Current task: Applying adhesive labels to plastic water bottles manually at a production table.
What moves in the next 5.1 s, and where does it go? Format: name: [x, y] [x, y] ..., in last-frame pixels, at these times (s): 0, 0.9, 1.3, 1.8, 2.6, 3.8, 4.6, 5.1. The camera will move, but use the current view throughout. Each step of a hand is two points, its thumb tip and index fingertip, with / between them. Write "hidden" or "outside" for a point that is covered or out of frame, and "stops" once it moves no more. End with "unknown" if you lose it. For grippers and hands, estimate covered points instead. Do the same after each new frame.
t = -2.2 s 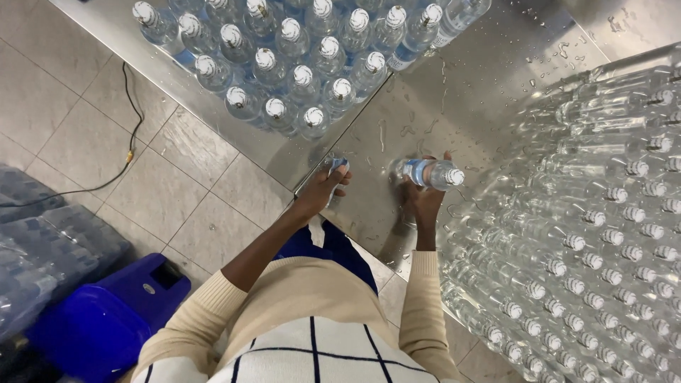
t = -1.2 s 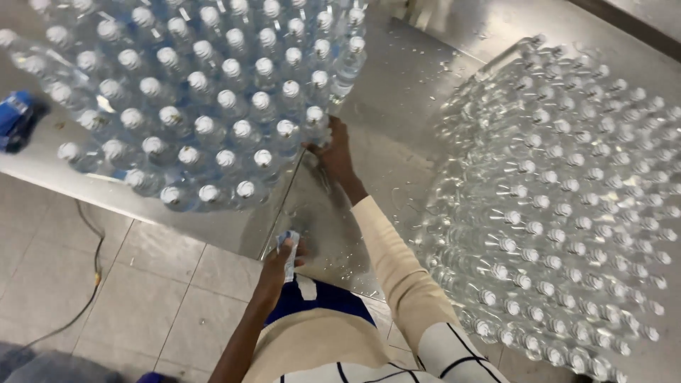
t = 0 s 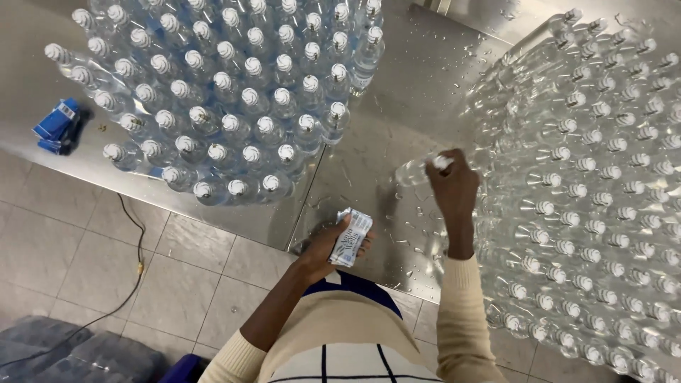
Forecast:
stack of blue and white labels: [350, 237] [369, 261] [379, 233] [391, 178] [362, 192] [307, 227] [296, 241] [330, 253]
clear water bottle with white cap: [422, 170] [398, 201] [398, 201] [398, 201] [400, 201] [386, 199] [319, 166] [319, 166]
left hand: [348, 214]/[371, 228] [374, 228]/[388, 251] [384, 210]/[398, 222] [398, 181]/[401, 182] [363, 177]/[374, 185] [302, 212]/[320, 221] [293, 226]/[311, 227] [328, 237]/[345, 240]
right hand: [426, 167]/[439, 161] [387, 240]/[388, 231] [417, 228]/[413, 232] [427, 210]/[426, 208] [391, 219]/[425, 171] [370, 212]/[404, 181] [349, 173]/[365, 142] [556, 41]/[585, 29]

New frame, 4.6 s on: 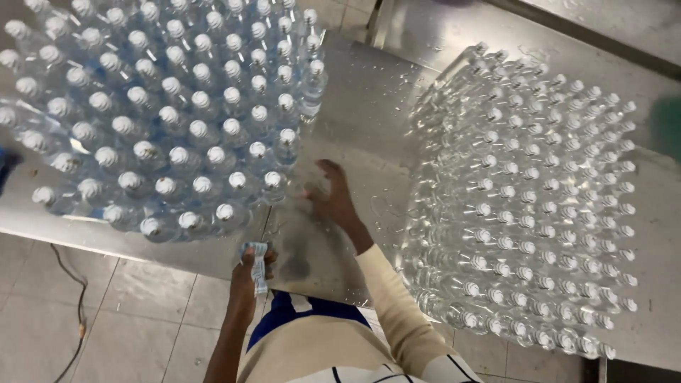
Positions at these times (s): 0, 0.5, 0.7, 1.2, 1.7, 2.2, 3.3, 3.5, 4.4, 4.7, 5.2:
stack of blue and white labels: [256, 266] [293, 274] [283, 286] [316, 258] [327, 268] [338, 250] [322, 225] [303, 245] [286, 268] [277, 274] [269, 276]
clear water bottle with white cap: hidden [467, 77] [452, 85] [367, 195] [358, 207] [358, 207] [365, 203] [363, 202] [354, 204] [348, 197] [301, 178]
left hand: [251, 250]/[271, 250] [289, 257]/[307, 259] [278, 267]/[297, 267] [313, 234]/[336, 248] [329, 238]/[347, 255] [344, 227]/[357, 240] [319, 206]/[334, 216] [297, 227]/[315, 236] [272, 250]/[294, 253] [262, 253]/[288, 257] [255, 255]/[281, 250]
right hand: [303, 192]/[316, 162] [468, 64]/[489, 54] [460, 71]/[470, 61] [367, 193]/[378, 186] [328, 264]/[337, 241] [371, 237]/[372, 231] [363, 213]/[384, 171] [362, 217]/[387, 169] [342, 220]/[353, 192] [335, 214]/[344, 191] [302, 191]/[310, 157]

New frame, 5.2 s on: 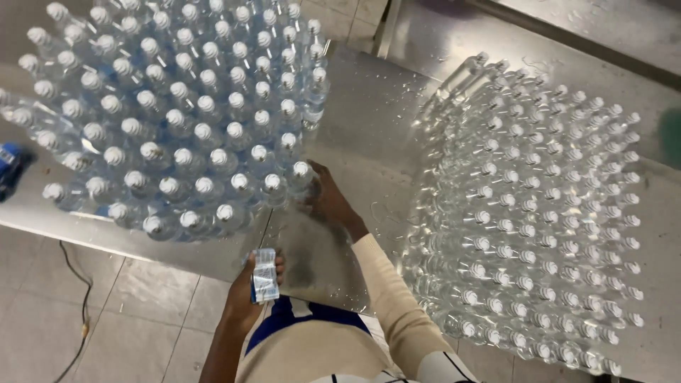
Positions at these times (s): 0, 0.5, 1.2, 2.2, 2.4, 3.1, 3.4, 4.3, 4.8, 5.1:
stack of blue and white labels: [265, 276] [291, 277] [330, 279] [303, 311] [302, 297] [325, 224] [326, 229] [292, 256] [278, 272] [271, 278]
clear water bottle with white cap: hidden [463, 79] [342, 236] [342, 247] [342, 247] [342, 247] [342, 247] [337, 243] [336, 242] [339, 232]
right hand: [301, 194]/[310, 160] [469, 59]/[480, 65] [342, 232]/[351, 227] [320, 288]/[326, 274] [325, 283]/[327, 273] [358, 255]/[358, 254] [346, 261]/[369, 237] [326, 262]/[352, 221] [309, 258]/[329, 231] [319, 245]/[343, 219]

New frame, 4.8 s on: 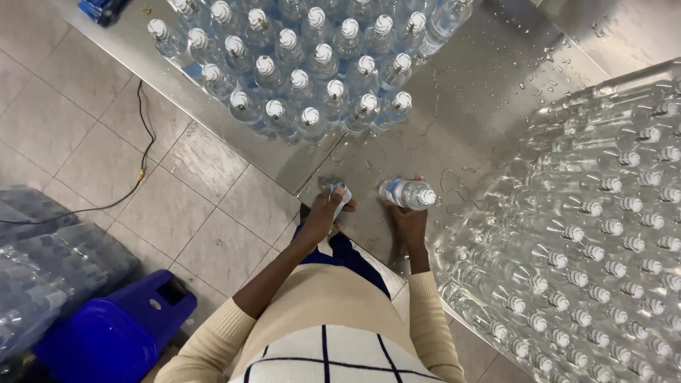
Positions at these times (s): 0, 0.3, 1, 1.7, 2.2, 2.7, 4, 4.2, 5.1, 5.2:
stack of blue and white labels: [340, 198] [333, 201] [303, 209] [368, 220] [372, 232] [381, 224] [421, 172] [431, 181] [359, 185] [346, 186]
clear water bottle with white cap: [408, 194] [411, 185] [428, 51] hidden hidden hidden hidden hidden hidden hidden
clear water bottle with white cap: hidden hidden hidden [479, 314] [443, 262] [424, 198] [424, 198] [424, 198] [420, 196] [420, 194]
left hand: [340, 189]/[352, 197] [335, 192]/[339, 196] [297, 194]/[320, 205] [373, 196]/[386, 212] [382, 207]/[395, 231] [392, 198]/[409, 219] [421, 174]/[430, 180] [432, 183]/[441, 184] [360, 179]/[368, 183] [346, 180]/[356, 185]
right hand: [375, 198]/[403, 180] [387, 189]/[419, 173] [410, 76]/[438, 53] [497, 319]/[517, 325] [455, 269]/[464, 276] [428, 217]/[445, 209] [439, 213]/[449, 210] [432, 213]/[480, 195] [403, 204]/[456, 178] [396, 201]/[441, 178]

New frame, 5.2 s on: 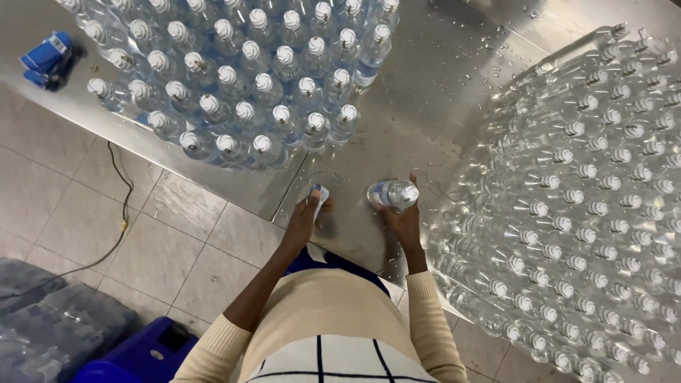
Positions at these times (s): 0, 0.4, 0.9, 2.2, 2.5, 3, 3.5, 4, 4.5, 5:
stack of blue and white labels: [318, 199] [296, 205] [270, 217] [337, 247] [347, 252] [376, 286] [373, 231] [360, 204] [360, 199] [333, 199]
clear water bottle with white cap: [392, 194] [385, 191] [305, 164] [299, 164] stops
left hand: [316, 193]/[329, 196] [289, 194]/[313, 203] [262, 203]/[291, 208] [340, 218]/[367, 236] [345, 229]/[365, 240] [378, 252]/[397, 263] [378, 232]/[385, 234] [363, 209]/[367, 205] [359, 199]/[366, 199] [330, 195]/[344, 193]
right hand: [369, 204]/[409, 174] [356, 199]/[382, 172] [292, 176]/[318, 160] [369, 219]/[384, 216] [348, 267]/[359, 243] [380, 273]/[381, 259] [403, 253]/[406, 245] [381, 237]/[394, 215] [378, 236]/[402, 183] [362, 236]/[392, 189]

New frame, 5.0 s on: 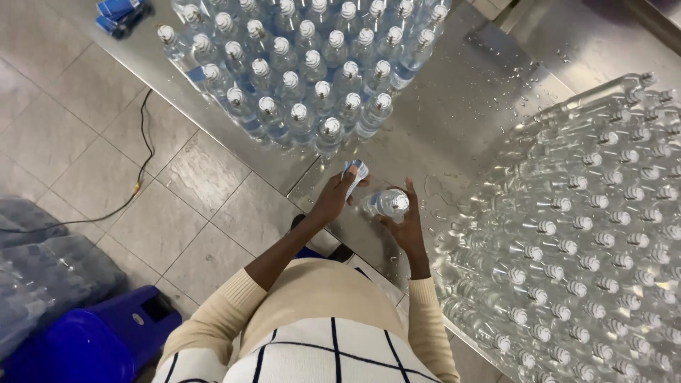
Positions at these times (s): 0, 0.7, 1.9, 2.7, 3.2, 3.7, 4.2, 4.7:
stack of blue and white labels: [355, 176] [322, 194] [269, 198] [350, 220] [360, 222] [366, 233] [391, 187] [385, 187]
clear water bottle with white cap: [385, 203] [386, 204] [274, 157] stops
clear water bottle with white cap: hidden hidden hidden [476, 254] [398, 203] stops
left hand: [355, 168]/[366, 174] [316, 183]/[337, 191] [255, 181]/[275, 178] [345, 197]/[366, 212] [363, 194]/[384, 214] [378, 203]/[386, 227] [399, 183]/[393, 195] [386, 182]/[394, 188]
right hand: [375, 219]/[412, 179] [361, 213]/[383, 190] [256, 161]/[283, 133] [480, 253]/[490, 260] [394, 209]/[413, 197] [385, 224]/[389, 216] [408, 217]/[413, 212] [390, 218]/[440, 190]

